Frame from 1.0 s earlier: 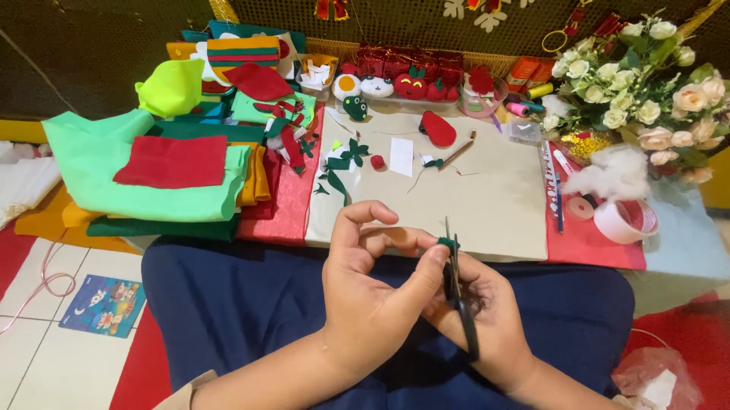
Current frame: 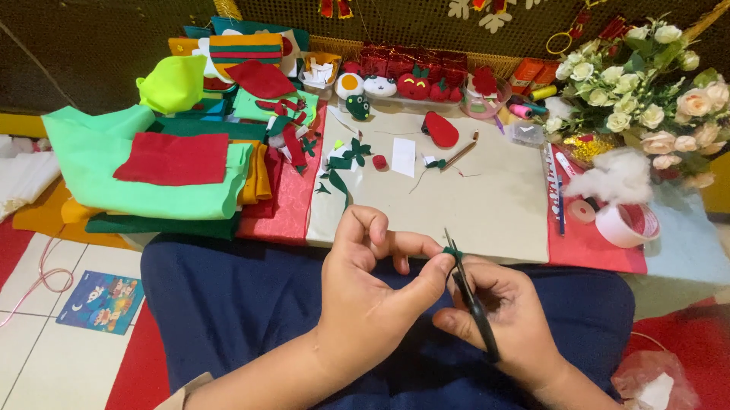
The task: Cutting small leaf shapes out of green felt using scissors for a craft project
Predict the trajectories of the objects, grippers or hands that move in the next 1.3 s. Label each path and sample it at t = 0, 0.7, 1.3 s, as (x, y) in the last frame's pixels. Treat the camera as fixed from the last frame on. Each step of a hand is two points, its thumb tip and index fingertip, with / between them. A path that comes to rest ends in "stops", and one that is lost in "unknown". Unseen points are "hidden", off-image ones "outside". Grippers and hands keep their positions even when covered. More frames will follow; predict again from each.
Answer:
right hand: (432, 315)/(476, 318) (449, 327)/(489, 315) (449, 320)/(505, 308)

